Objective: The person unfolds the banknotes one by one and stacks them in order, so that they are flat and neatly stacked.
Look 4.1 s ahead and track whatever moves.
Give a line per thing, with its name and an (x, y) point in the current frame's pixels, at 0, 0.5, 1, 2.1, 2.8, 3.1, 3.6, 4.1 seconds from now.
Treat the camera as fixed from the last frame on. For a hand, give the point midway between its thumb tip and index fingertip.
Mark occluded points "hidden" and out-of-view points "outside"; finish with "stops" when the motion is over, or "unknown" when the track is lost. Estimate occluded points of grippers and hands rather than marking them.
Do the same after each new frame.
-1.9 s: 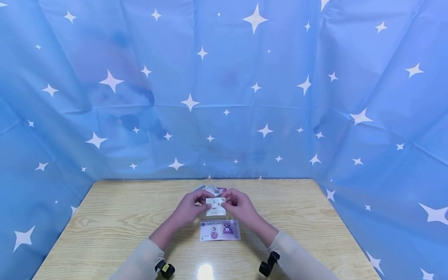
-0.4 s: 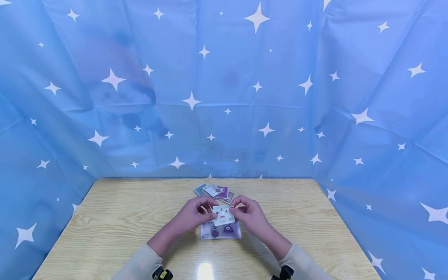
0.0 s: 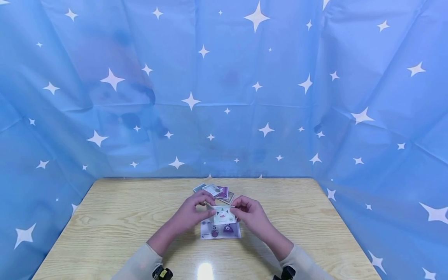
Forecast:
pale green banknote: (224, 215) (218, 215) (218, 215) (221, 223) (221, 228) stops
left hand: (221, 211) (221, 210) (217, 208) (217, 216) (216, 220) stops
right hand: (236, 210) (237, 210) (239, 211) (243, 217) (241, 222) stops

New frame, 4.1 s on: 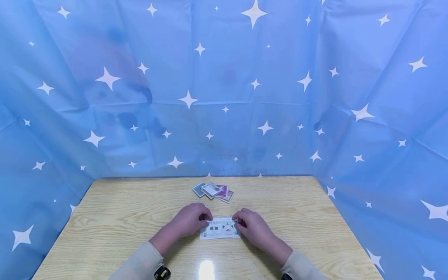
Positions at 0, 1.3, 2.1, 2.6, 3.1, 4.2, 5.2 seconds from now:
left hand: (215, 223) (212, 212) (214, 187) (215, 188) (216, 193) (216, 192) (219, 188)
right hand: (239, 223) (238, 215) (223, 185) (218, 185) (217, 188) (219, 189) (222, 186)

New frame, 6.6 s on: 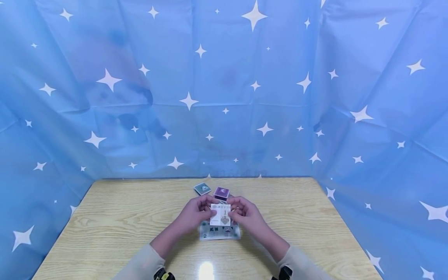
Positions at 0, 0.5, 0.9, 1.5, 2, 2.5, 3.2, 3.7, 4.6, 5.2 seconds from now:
left hand: (223, 209) (223, 213) (222, 212) (222, 212) (221, 211) (221, 211) (220, 211) (219, 212) (216, 212) (212, 212)

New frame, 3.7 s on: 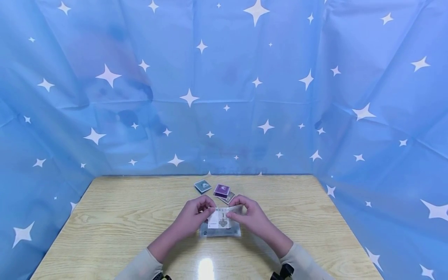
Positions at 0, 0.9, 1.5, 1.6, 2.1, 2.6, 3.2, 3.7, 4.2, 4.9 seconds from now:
left hand: (220, 210) (217, 210) (212, 210) (212, 210) (214, 214) (215, 216) (215, 219) (215, 221) (214, 221) (214, 218)
right hand: (233, 211) (234, 211) (238, 211) (238, 211) (238, 214) (236, 218) stops

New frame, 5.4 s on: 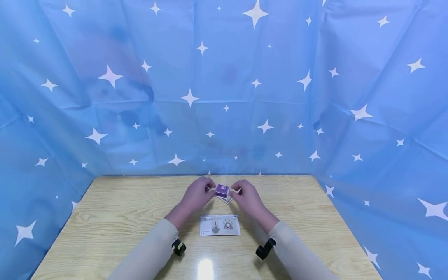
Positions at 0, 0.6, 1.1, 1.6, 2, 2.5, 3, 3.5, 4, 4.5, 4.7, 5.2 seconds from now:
magenta banknote: (222, 191) (223, 190) (223, 189) (222, 193) (223, 193) (224, 192) (224, 194) (219, 194) (219, 199) stops

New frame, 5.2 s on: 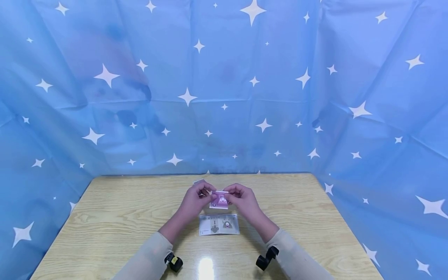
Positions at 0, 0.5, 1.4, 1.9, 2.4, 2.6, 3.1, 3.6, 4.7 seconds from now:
magenta banknote: (219, 200) (220, 200) (218, 200) (222, 200) (224, 202) (224, 202) (221, 200) (222, 206) (220, 224)
left hand: (221, 194) (222, 194) (218, 194) (218, 194) (217, 194) (217, 193) (214, 193) (214, 201) (214, 220)
right hand: (229, 194) (230, 194) (230, 197) (231, 197) (231, 197) (233, 197) (240, 196) (240, 201) (236, 218)

